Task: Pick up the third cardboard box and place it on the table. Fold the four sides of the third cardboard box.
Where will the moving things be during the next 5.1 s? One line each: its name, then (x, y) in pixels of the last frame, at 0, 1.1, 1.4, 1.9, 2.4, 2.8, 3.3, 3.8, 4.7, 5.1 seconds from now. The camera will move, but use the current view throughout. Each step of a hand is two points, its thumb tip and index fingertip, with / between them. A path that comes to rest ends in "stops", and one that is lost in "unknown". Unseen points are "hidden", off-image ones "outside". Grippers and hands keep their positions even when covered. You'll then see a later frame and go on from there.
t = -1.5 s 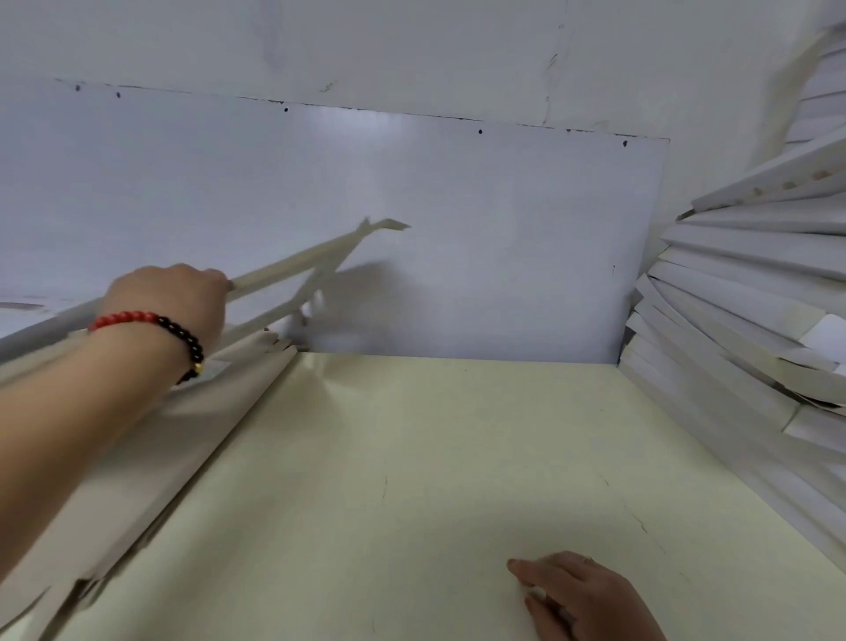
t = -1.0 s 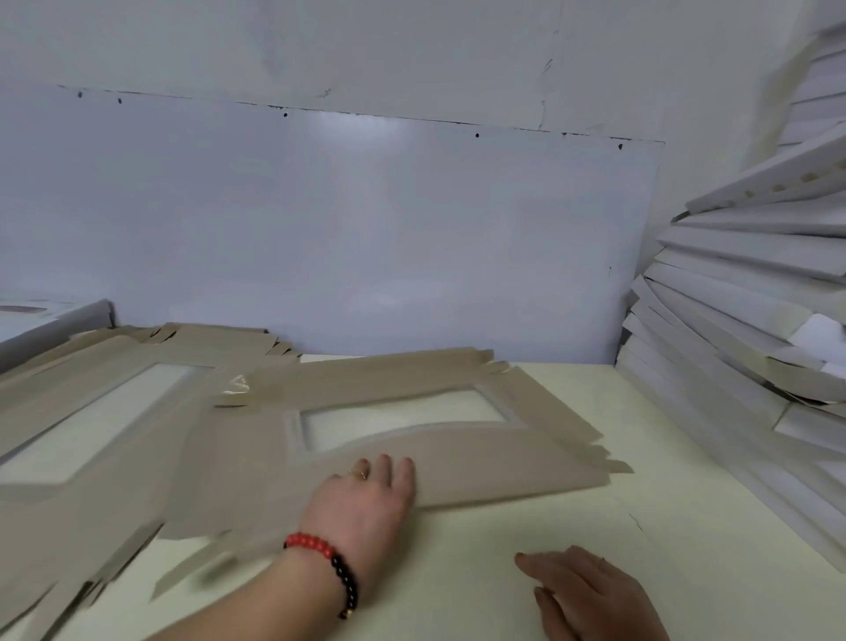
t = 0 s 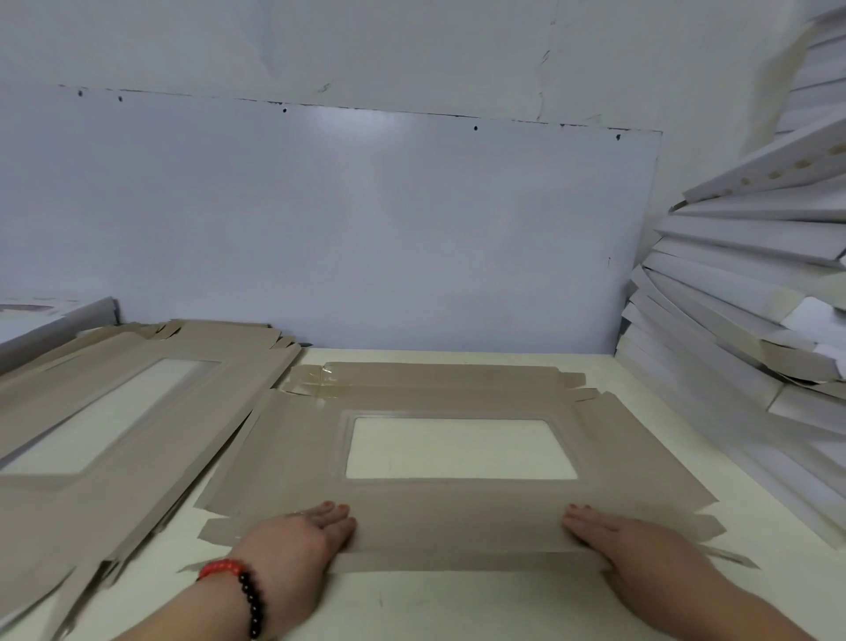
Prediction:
left hand: (335, 538)/(375, 491) (448, 505)/(450, 447) (407, 518)/(384, 459) (302, 486)/(282, 442) (413, 430)/(419, 409) (423, 421)/(432, 384) (383, 405)/(363, 379) (309, 391)/(310, 368) (331, 524)/(365, 508) (344, 486)/(349, 483)
right hand: (588, 542)/(541, 487) (440, 461)/(429, 424) (488, 520)/(485, 466) (637, 501)/(649, 464) (478, 416)/(458, 407) (432, 407)/(404, 386) (536, 400)/(544, 383) (636, 413)/(647, 403) (604, 533)/(556, 497) (586, 508)/(584, 504)

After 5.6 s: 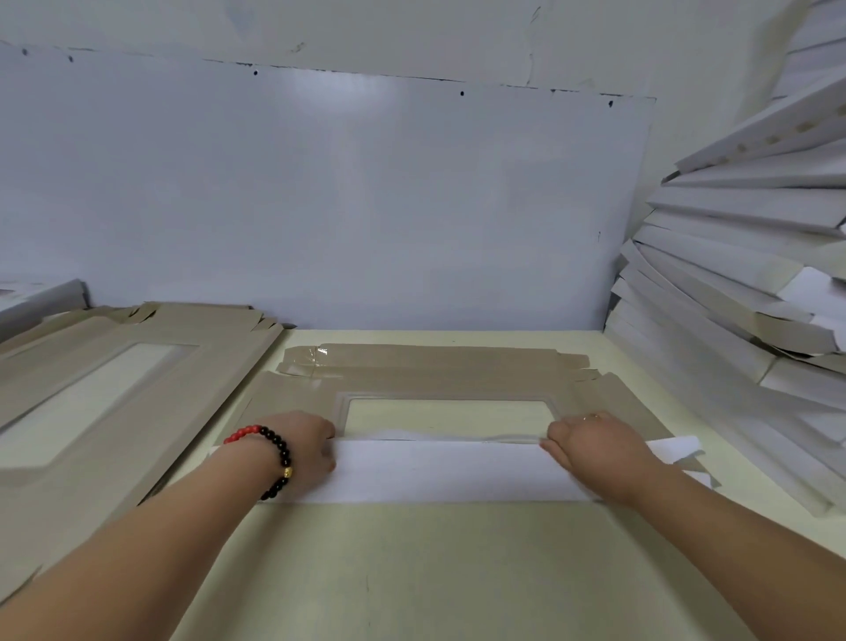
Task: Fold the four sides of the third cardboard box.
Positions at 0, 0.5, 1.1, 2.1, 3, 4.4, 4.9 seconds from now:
left hand: (329, 453)/(320, 454) (369, 465)/(393, 430) (360, 470)/(345, 427) (322, 479)/(309, 435) (433, 540)/(433, 526) (287, 484)/(294, 443) (359, 524)/(359, 532)
right hand: (542, 430)/(553, 436) (512, 457)/(496, 441) (518, 475)/(519, 429) (582, 443)/(588, 418) (479, 603)/(469, 573) (620, 493)/(610, 451) (590, 501)/(572, 488)

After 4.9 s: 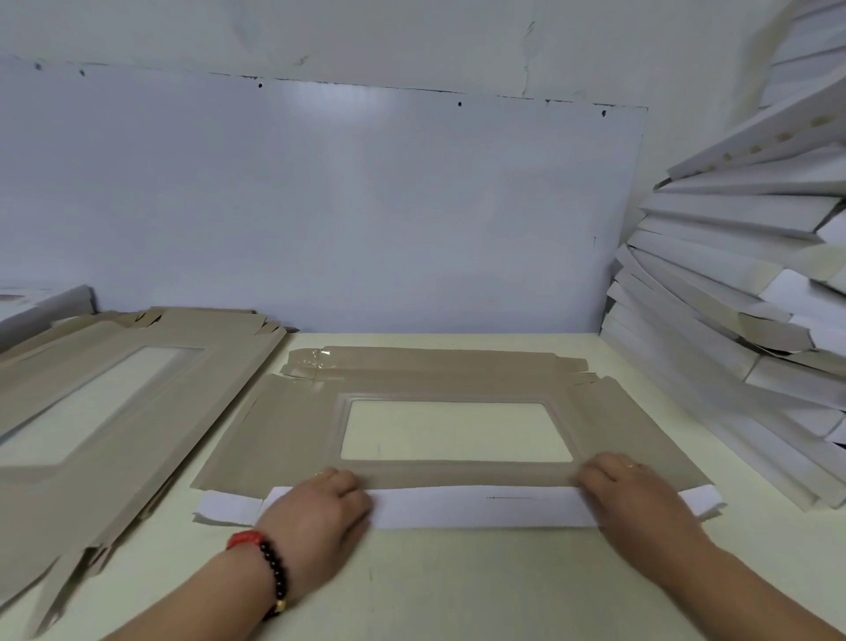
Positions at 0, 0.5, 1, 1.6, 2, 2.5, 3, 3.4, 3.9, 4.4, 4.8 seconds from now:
flat cardboard box blank with window: (452, 431) (452, 429) (449, 421) (450, 426) (457, 422) (486, 434) (483, 437) (458, 432) (440, 415) (472, 427) (451, 436)
left hand: (362, 517)/(362, 525) (431, 506)/(414, 488) (426, 468)/(422, 434) (290, 470)/(296, 434) (302, 443)/(303, 431) (464, 487)/(427, 448) (389, 496)/(402, 473) (362, 452)/(368, 441) (470, 463)/(445, 486) (384, 509)/(394, 498) (408, 497)/(405, 490)
right hand: (585, 496)/(568, 484) (488, 491)/(498, 488) (447, 477)/(438, 433) (616, 460)/(601, 431) (644, 496)/(647, 500) (501, 556)/(499, 541) (496, 521)/(471, 558) (618, 507)/(595, 507) (481, 554)/(488, 534) (538, 490)/(507, 485) (498, 484)/(495, 474)

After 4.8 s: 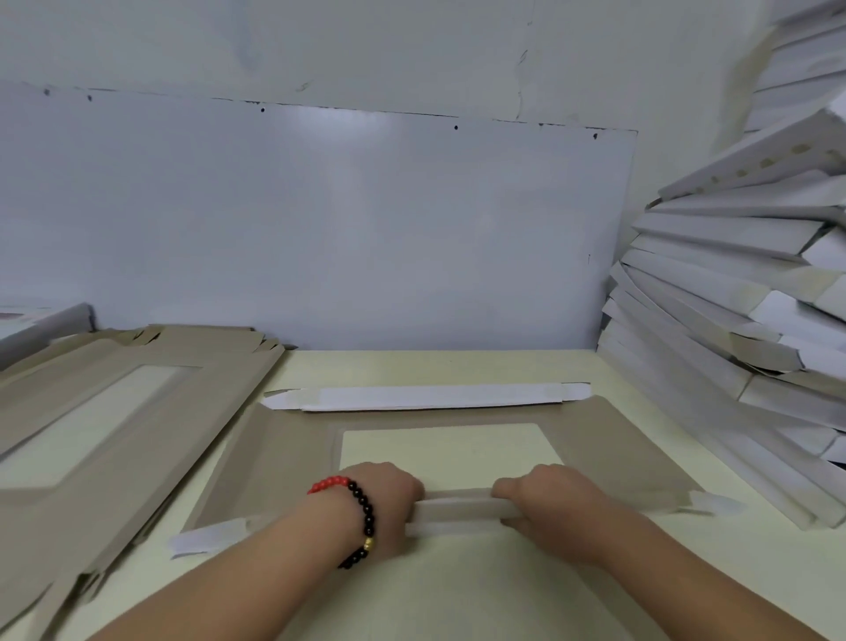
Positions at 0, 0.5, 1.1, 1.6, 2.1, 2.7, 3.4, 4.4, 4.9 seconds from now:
left hand: (406, 519)/(403, 511) (411, 491)/(402, 478) (340, 489)/(350, 460) (368, 529)/(365, 523) (407, 546)/(418, 491) (396, 544)/(401, 473) (396, 516)/(400, 491) (435, 549)/(453, 518) (399, 485)/(385, 483)
right hand: (497, 504)/(494, 494) (453, 498)/(464, 467) (554, 491)/(541, 457) (564, 532)/(551, 513) (481, 541)/(469, 489) (480, 543)/(474, 460) (494, 512)/(479, 454) (503, 620)/(471, 558) (524, 487)/(525, 482)

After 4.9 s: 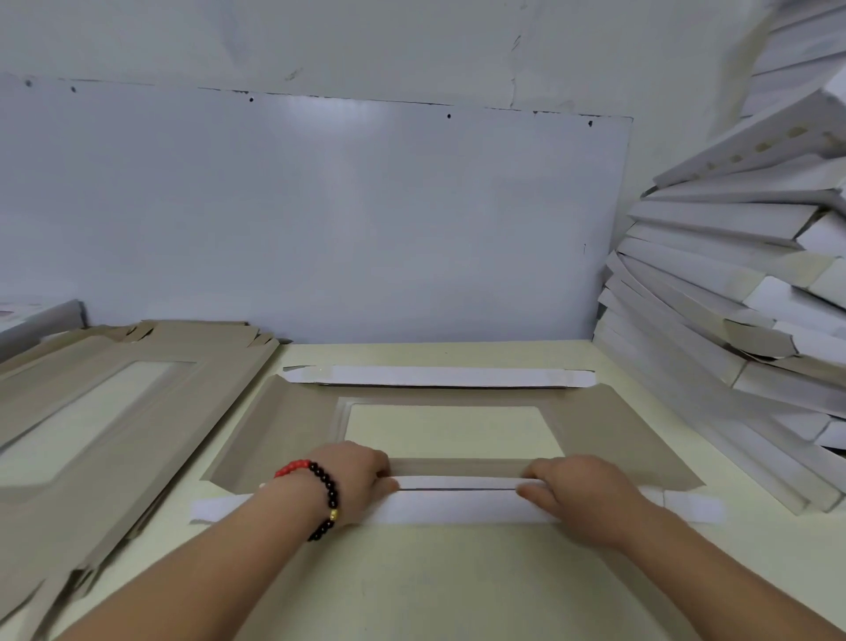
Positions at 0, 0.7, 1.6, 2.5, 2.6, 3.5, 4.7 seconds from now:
left hand: (394, 477)/(381, 475) (357, 483)/(352, 442) (369, 490)/(381, 480) (353, 487)/(350, 445) (335, 486)/(333, 445) (364, 480)/(386, 470) (361, 553)/(374, 552)
right hand: (519, 477)/(521, 471) (551, 482)/(548, 443) (543, 524)/(532, 507) (519, 479)/(515, 441) (544, 474)/(540, 438) (602, 500)/(603, 495) (500, 558)/(499, 518)

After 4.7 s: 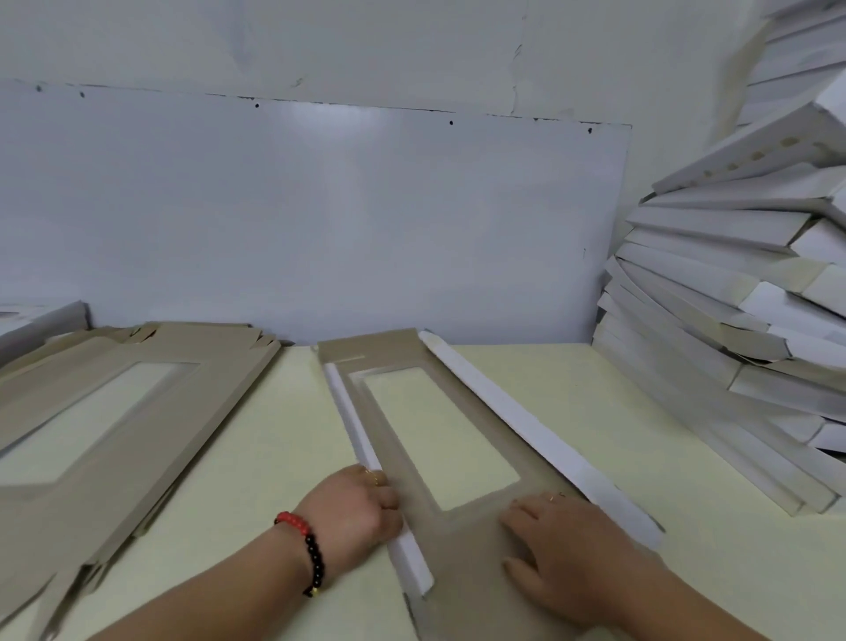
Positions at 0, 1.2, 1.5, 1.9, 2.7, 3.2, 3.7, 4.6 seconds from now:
flat cardboard box blank with window: (436, 434) (454, 427) (452, 427) (446, 423) stops
left hand: (365, 552)/(377, 551) (394, 568)/(391, 563) (381, 523)/(378, 534) (390, 484)/(368, 502) (433, 522)/(412, 467) (416, 519)/(385, 455) (425, 547)/(408, 497) (442, 523)/(439, 495)
right hand: (501, 557)/(500, 519) (577, 580)/(505, 535) (571, 531)/(569, 539) (531, 490)/(548, 495) (465, 514)/(461, 467) (507, 488)/(525, 436) (510, 509)/(505, 469) (464, 516)/(465, 499)

